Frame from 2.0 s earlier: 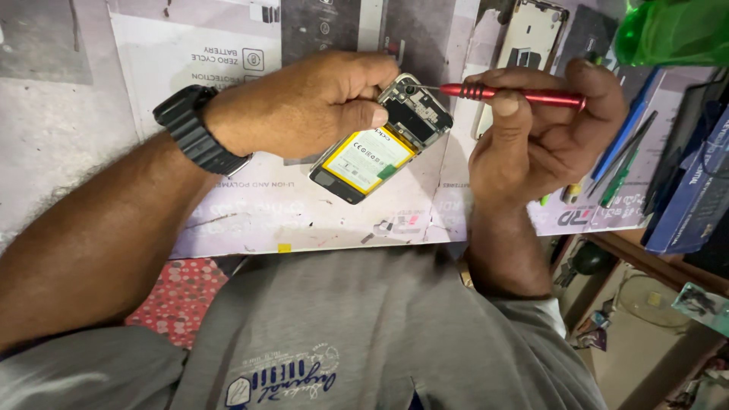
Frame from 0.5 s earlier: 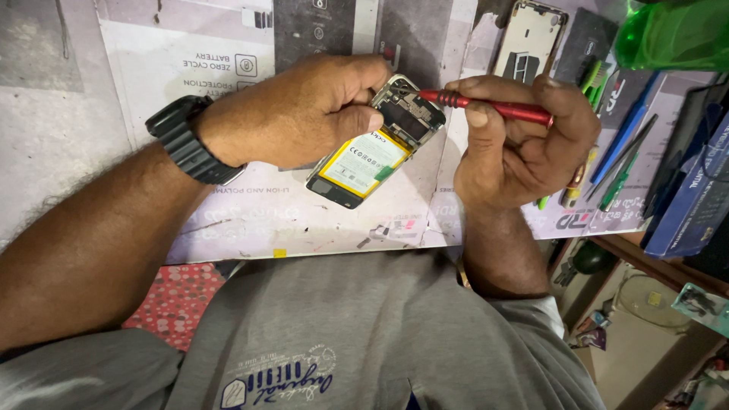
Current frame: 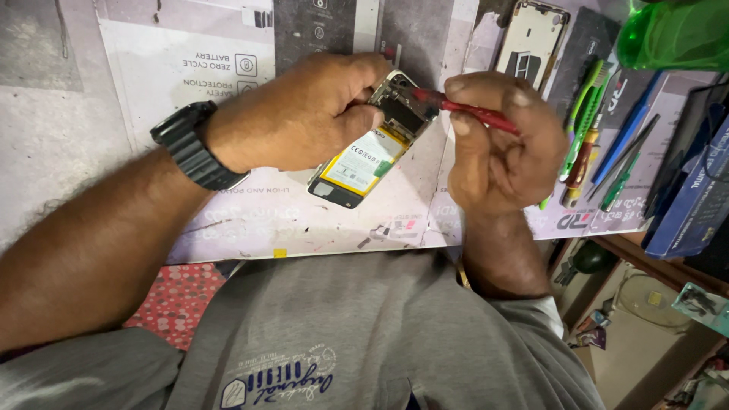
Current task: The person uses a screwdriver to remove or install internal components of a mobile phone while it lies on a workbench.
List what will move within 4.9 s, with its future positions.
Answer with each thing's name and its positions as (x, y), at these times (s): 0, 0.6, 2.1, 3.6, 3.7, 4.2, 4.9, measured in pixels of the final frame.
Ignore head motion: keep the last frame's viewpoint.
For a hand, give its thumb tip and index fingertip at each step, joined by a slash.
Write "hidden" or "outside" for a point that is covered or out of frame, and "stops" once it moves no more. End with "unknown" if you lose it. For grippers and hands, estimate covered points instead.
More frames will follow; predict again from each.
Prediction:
red precision screwdriver: (459, 108) (447, 118) (459, 119) (472, 111) stops
left hand: (381, 116)/(395, 101) (377, 113)/(391, 97) (364, 113)/(389, 104) (351, 123)/(399, 106) stops
right hand: (471, 103)/(523, 84) (442, 151)/(491, 127) (453, 161)/(483, 129) (481, 135)/(499, 112) (483, 137)/(499, 113) (479, 137)/(499, 112) (477, 138)/(496, 114)

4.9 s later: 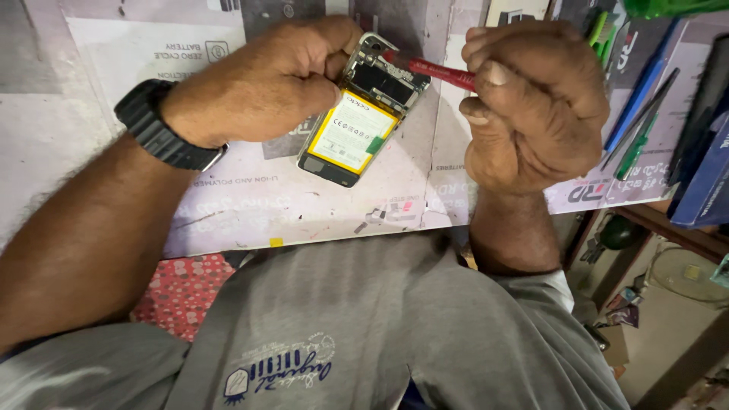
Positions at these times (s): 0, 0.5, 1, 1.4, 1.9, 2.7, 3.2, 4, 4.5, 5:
red precision screwdriver: (449, 75) (441, 82) (444, 86) (442, 88) (417, 81) (433, 79) (435, 80) (432, 83) (435, 78) (437, 74)
left hand: (339, 101)/(383, 80) (365, 84)/(377, 83) (365, 84)/(374, 67) (364, 84)/(376, 74) (364, 81)/(365, 73) (364, 78)/(366, 77) (363, 79)/(361, 78) (361, 77)/(363, 75) (360, 77)/(364, 77) (362, 77)/(358, 75)
right hand: (460, 105)/(478, 75) (425, 121)/(473, 81) (438, 106)/(471, 86) (438, 106)/(470, 89) (406, 104)/(430, 92) (430, 99)/(459, 80) (422, 116)/(463, 79) (428, 103)/(461, 87) (434, 94)/(463, 76) (435, 94)/(470, 76)

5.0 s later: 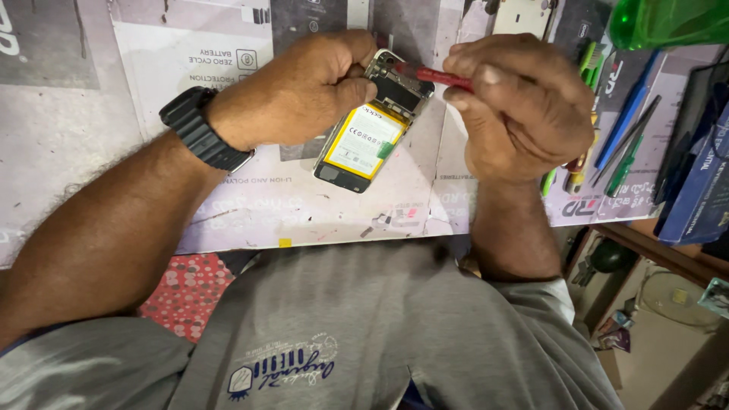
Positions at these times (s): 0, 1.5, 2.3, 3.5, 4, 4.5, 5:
red precision screwdriver: (448, 80) (453, 77) (448, 82) (441, 70) (468, 53) (465, 71) (457, 71)
left hand: (375, 87)/(371, 85) (376, 90)/(386, 86) (376, 90)/(386, 86) (367, 78)/(378, 78) (380, 72)/(387, 74) (379, 80)/(391, 78) (377, 84)/(379, 81)
right hand: (445, 99)/(478, 81) (446, 85)/(472, 72) (442, 98)/(471, 84) (450, 81)/(461, 73) (474, 63)/(500, 36) (465, 74)/(491, 53) (443, 77)/(486, 54)

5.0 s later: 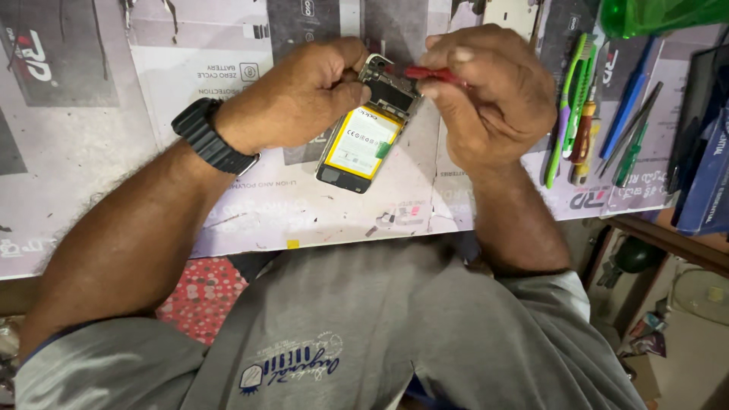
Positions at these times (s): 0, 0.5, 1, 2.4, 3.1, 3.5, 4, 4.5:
red precision screwdriver: (431, 74) (450, 60) (457, 67) (450, 65) (436, 72) (433, 68) (441, 61) (434, 70)
left hand: (368, 92)/(370, 89) (367, 90)/(370, 83) (366, 92)/(375, 84) (372, 96)/(390, 93) (371, 94)/(374, 89) (374, 93)/(374, 96) (370, 95)/(375, 86) (370, 93)/(377, 90)
right hand: (421, 81)/(452, 56) (464, 63)/(506, 23) (466, 61)/(512, 31) (463, 61)/(516, 45) (430, 101)/(470, 74) (426, 77)/(455, 57) (443, 61)/(459, 45) (426, 96)/(453, 73)

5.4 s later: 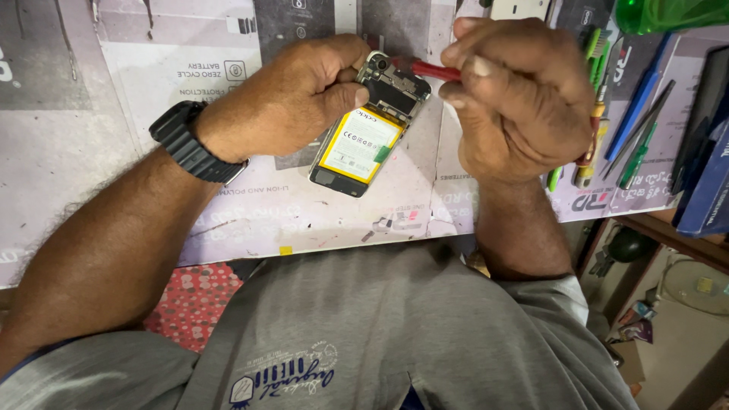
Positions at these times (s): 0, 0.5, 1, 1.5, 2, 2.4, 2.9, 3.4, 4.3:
red precision screwdriver: (442, 73) (444, 70) (445, 69) (442, 76) (445, 69) (452, 76) (448, 57) (443, 37) (445, 23)
opened phone with yellow-edged battery: (369, 126) (368, 127) (368, 126) (367, 127) (369, 127) (374, 126) (376, 127) (370, 104) (367, 95)
left hand: (371, 94)/(375, 91) (368, 93)/(372, 92) (366, 91)/(378, 85) (366, 93)/(372, 91) (366, 93)/(375, 85) (369, 93)/(370, 86) (369, 96)/(386, 74) (366, 64)/(384, 50) (368, 58)/(389, 43)
right hand: (433, 88)/(465, 76) (449, 78)/(473, 57) (444, 69)/(471, 53) (429, 100)/(464, 68) (454, 77)/(478, 53) (440, 96)/(477, 71) (457, 92)/(477, 71) (447, 51)/(467, 42) (449, 25)/(473, 10)

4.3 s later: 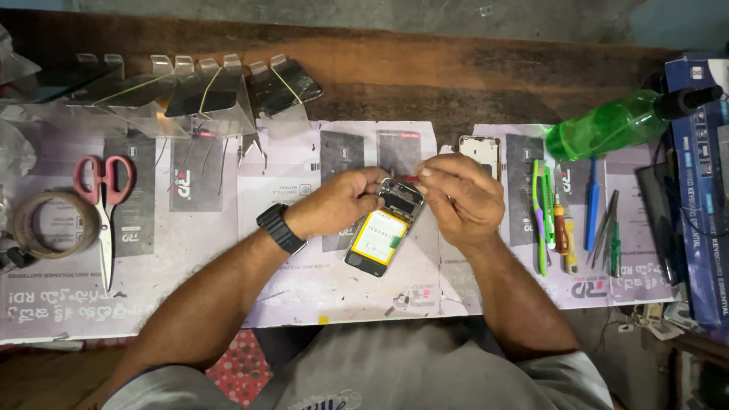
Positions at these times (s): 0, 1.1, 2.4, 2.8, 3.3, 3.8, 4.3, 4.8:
red precision screwdriver: (413, 180) (414, 183) (413, 187) (409, 191) (410, 190) (412, 185) (466, 189) (509, 205)
left hand: (383, 205)/(396, 196) (385, 206)/(397, 196) (380, 217)/(389, 207) stops
right hand: (418, 181)/(424, 173) (417, 187)/(425, 175) (417, 192)/(426, 177) (409, 194)/(417, 187) (408, 198)/(418, 180) (418, 189)/(427, 170) (473, 191)/(500, 171) (523, 210)/(554, 201)

